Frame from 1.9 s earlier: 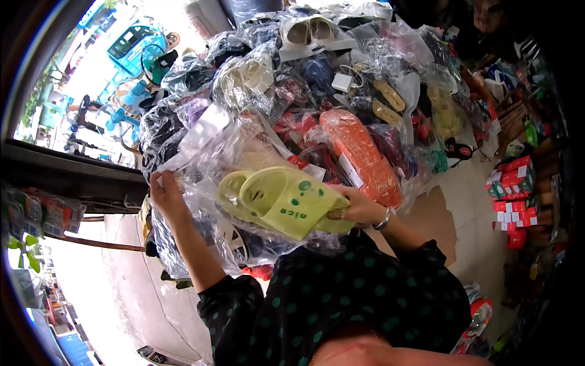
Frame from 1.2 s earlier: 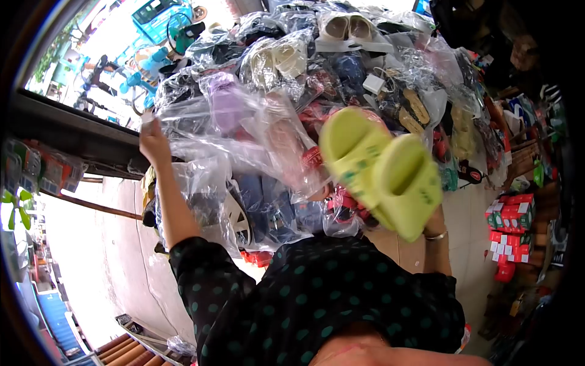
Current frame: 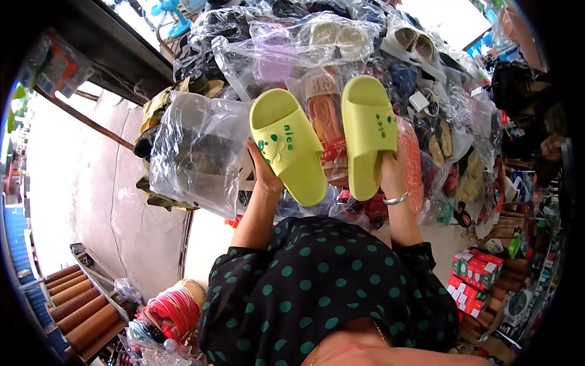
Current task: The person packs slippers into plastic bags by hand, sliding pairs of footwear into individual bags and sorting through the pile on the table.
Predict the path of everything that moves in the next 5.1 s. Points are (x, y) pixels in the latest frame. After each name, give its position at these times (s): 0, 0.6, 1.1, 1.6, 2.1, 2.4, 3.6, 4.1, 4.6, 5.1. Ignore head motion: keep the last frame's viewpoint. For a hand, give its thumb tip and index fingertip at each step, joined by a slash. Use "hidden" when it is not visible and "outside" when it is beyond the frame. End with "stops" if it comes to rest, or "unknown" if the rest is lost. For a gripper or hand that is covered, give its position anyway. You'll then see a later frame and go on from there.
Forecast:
lime green slipper: (286, 146) (288, 171) (311, 172) (350, 171) (365, 182) (394, 190) (345, 199) (341, 192) (348, 203) (346, 192)
lime green slipper: (367, 135) (325, 141) (338, 133) (382, 137) (401, 148) (436, 165) (378, 165) (375, 166) (383, 175) (380, 170)
frosted zip bag: (201, 151) (201, 151) (201, 151) (201, 151) (203, 116) (316, 66) (349, 101) (359, 107) (364, 118) (361, 116)
left hand: (246, 140)/(285, 123) (287, 153)/(306, 143) (318, 162)/(329, 150) (183, 206)/(181, 176) (169, 153)/(150, 142) (283, 117)/(280, 95) (358, 167)/(364, 163) (314, 148)/(314, 141) (326, 145)/(312, 125) (318, 150)/(312, 132)
right hand: (379, 141)/(376, 130) (346, 141)/(345, 124) (324, 166)/(326, 152) (366, 171)/(371, 153) (384, 182)/(391, 161) (409, 196)/(423, 178) (368, 190)/(366, 177) (367, 193)/(364, 176) (367, 201)/(370, 178) (363, 190)/(369, 169)

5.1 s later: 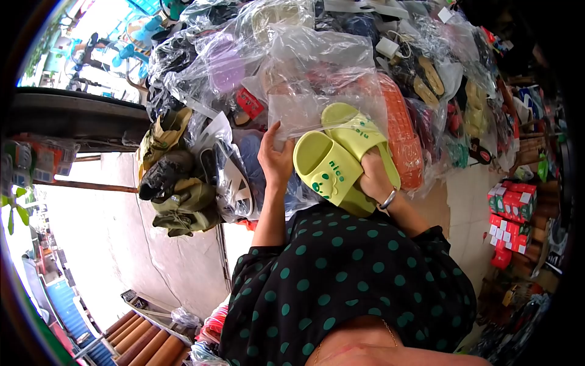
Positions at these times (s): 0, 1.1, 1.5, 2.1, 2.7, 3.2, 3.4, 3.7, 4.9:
lime green slipper: (329, 172) (332, 182) (340, 167) (330, 149) (326, 168) (302, 147) (299, 130) (330, 96) (365, 69)
lime green slipper: (358, 137) (367, 147) (372, 136) (369, 123) (372, 125) (327, 106) (341, 98) (382, 74) (421, 70)
frosted zip bag: (322, 87) (331, 91) (328, 78) (320, 87) (276, 98) (295, 92) (314, 67) (353, 49) (404, 61)
left hand: (289, 139)/(276, 124) (303, 146)/(302, 140) (304, 146)/(312, 129) (322, 182)/(331, 165) (365, 117)/(359, 95) (376, 124)/(377, 119) (385, 154)/(392, 147) (318, 133)/(291, 106) (359, 140)/(355, 107)
right hand: (346, 164)/(346, 140) (356, 175)/(353, 150) (361, 167)/(363, 155) (352, 150)/(355, 147) (340, 150)/(341, 145) (324, 151)/(323, 145) (333, 144)/(336, 138) (352, 114)/(360, 109) (395, 82)/(383, 70)

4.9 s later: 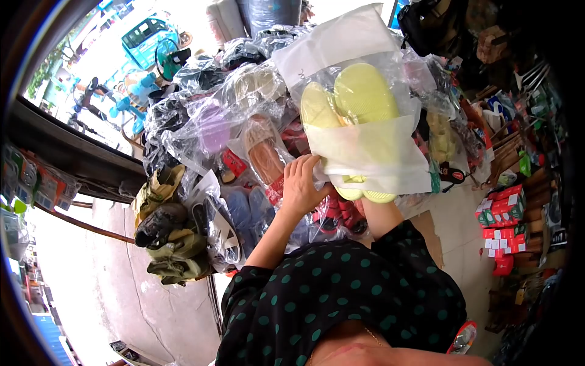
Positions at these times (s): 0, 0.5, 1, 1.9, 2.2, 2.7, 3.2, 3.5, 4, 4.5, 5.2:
lime green slipper: (322, 124) (335, 128) (319, 163) (277, 149) (276, 149) (277, 156) (280, 151) (227, 173) (216, 207) stops
lime green slipper: (367, 114) (378, 116) (311, 117) (308, 140) (310, 138) (308, 140) (308, 141) (262, 150) (238, 191) stops
frosted zip bag: (356, 110) (369, 128) (321, 145) (297, 155) (298, 151) (292, 161) (292, 156) (239, 178) (231, 207) (222, 207) (222, 207)
bagged brown sandals with red label: (267, 160) (267, 160) (267, 160) (267, 160) (267, 160) (267, 160) (267, 160) (267, 160) (267, 160) (254, 167) (258, 180)
bagged orange slippers: (366, 170) (366, 170) (366, 170) (366, 170) (366, 170) (366, 170) (366, 170) (366, 170) (366, 170) (366, 170) (348, 156)
left hand: (325, 183)/(317, 156) (340, 209)/(330, 190) (322, 228)/(321, 223) (278, 189)/(285, 199) (268, 191)/(277, 198) (247, 198)/(254, 202) (276, 166)/(280, 172) (202, 207)/(205, 187) (209, 211)/(201, 203) (190, 185)/(187, 177) (253, 170)/(244, 148)
right hand: (347, 130)/(337, 122) (348, 129)/(338, 118) (322, 127)/(325, 123) (292, 201)/(289, 193) (284, 198)/(280, 193) (350, 170)/(349, 165) (324, 150)/(323, 143) (292, 169)/(282, 162) (272, 205)/(262, 196) (277, 185)/(276, 169) (328, 180)/(341, 150)

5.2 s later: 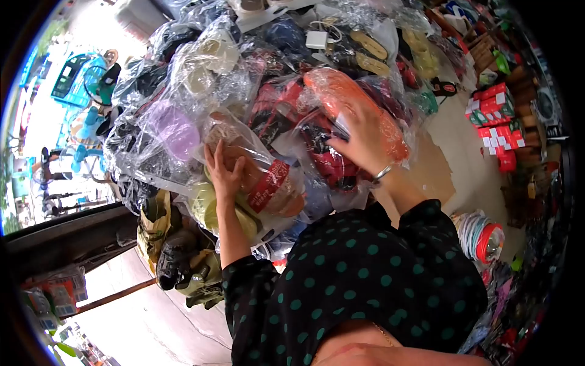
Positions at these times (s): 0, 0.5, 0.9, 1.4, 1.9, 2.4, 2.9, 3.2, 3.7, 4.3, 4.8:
bagged brown sandals with red label: (256, 174) (227, 145) stops
bagged orange slippers: (355, 110) (378, 85) (409, 64) (393, 92) (335, 97) stops
bagged red and black sandals: (327, 157) (327, 157) (352, 156) (318, 202) (336, 157) (352, 150) (357, 167) (372, 181) stops
bagged maroon slippers: (386, 99) (386, 99) (386, 99) (386, 103) (386, 107) (414, 94) (372, 127) (362, 119) (323, 125) (338, 129) (320, 137)
left hand: (242, 160)/(221, 140) (321, 162)/(304, 141) (349, 170)/(348, 173) (302, 222)/(301, 221) (350, 167)/(345, 167) (360, 167)/(351, 159) (351, 126)/(358, 108) (330, 124)/(337, 104) (286, 145)/(291, 118) (284, 145)/(291, 120) (279, 144)/(287, 118)
right hand: (334, 141)/(339, 102) (402, 94)/(386, 83) (445, 78)/(422, 72) (420, 121)/(407, 95) (393, 117)/(405, 98) (428, 100)/(433, 103) (436, 157)/(438, 154) (426, 105)/(421, 101) (432, 103)/(415, 109) (408, 128)/(389, 98) (391, 133)/(383, 120)

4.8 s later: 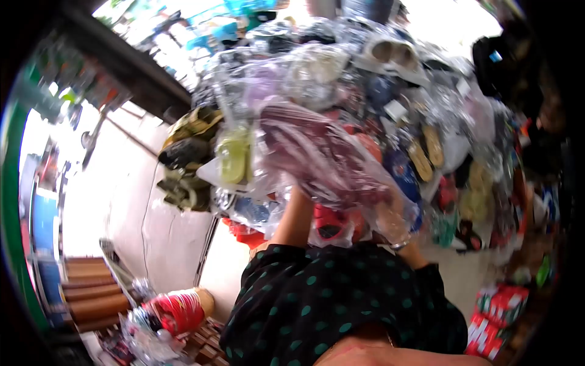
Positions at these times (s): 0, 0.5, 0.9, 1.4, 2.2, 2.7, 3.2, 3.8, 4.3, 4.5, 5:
bagged orange slippers: (366, 148) (366, 148) (366, 148) (366, 148) (366, 148) (366, 148) (366, 148) (366, 148) (366, 148) (366, 148) (337, 153)
bagged red and black sandals: (331, 220) (331, 220) (331, 220) (331, 220) (331, 220) (331, 220) (331, 220) (331, 220) (331, 220) (331, 220) (312, 211)
bagged maroon slippers: (320, 157) (319, 154) (320, 169) (329, 188) (336, 182) (335, 192) (335, 190) (346, 201) (427, 212) (462, 222) (389, 202)
left hand: (295, 140)/(316, 132) (289, 144)/(310, 131) (271, 156)/(270, 147) (243, 164)/(250, 168) (265, 155)/(262, 139) (266, 156)/(263, 143) (271, 158)/(269, 142) (292, 153)/(292, 133) (393, 178)/(400, 164) (385, 205)/(385, 200) (347, 196)/(349, 191)
right hand: (370, 200)/(371, 185) (351, 200)/(352, 184) (360, 199)/(360, 183) (387, 205)/(386, 193) (394, 206)/(394, 190) (391, 217)/(391, 203) (381, 209)/(383, 195) (380, 220)/(381, 205) (460, 248)/(454, 228) (468, 266)/(466, 249) (398, 235)/(395, 224)

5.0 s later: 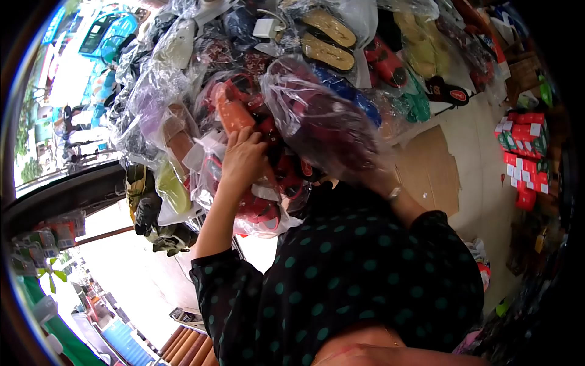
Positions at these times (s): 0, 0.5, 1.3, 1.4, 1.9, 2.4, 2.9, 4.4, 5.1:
bagged orange slippers: (238, 119) (266, 108) stops
bagged red and black sandals: (245, 197) (261, 170) (248, 144) (249, 144) (246, 141) (240, 142) stops
bagged red sandals: (385, 64) (385, 64) (385, 64) (380, 59) (386, 71) (388, 76) stops
bagged tan-soled sandals: (327, 41) (327, 41) (327, 41) (327, 41) (327, 41) (321, 33) (325, 16) (330, 15) (330, 15)
black slipper: (388, 30) (388, 30) (388, 30) (388, 30) (388, 30) (388, 30) (388, 30) (411, 14) outside
left hand: (273, 152)/(273, 145) (266, 176)/(266, 159) (267, 163)/(226, 155) (281, 166)/(239, 163) (309, 150)/(292, 135) (317, 121)/(313, 105) (295, 134)/(293, 120) (326, 136)/(324, 128) (295, 133)/(292, 125)
right hand: (358, 151)/(349, 141) (361, 142)/(366, 128) (383, 80)/(396, 52) (378, 75)/(386, 45) (393, 93)/(397, 62) (325, 61)/(327, 25) (336, 44)/(333, 27) (416, 9)/(412, 6) outside

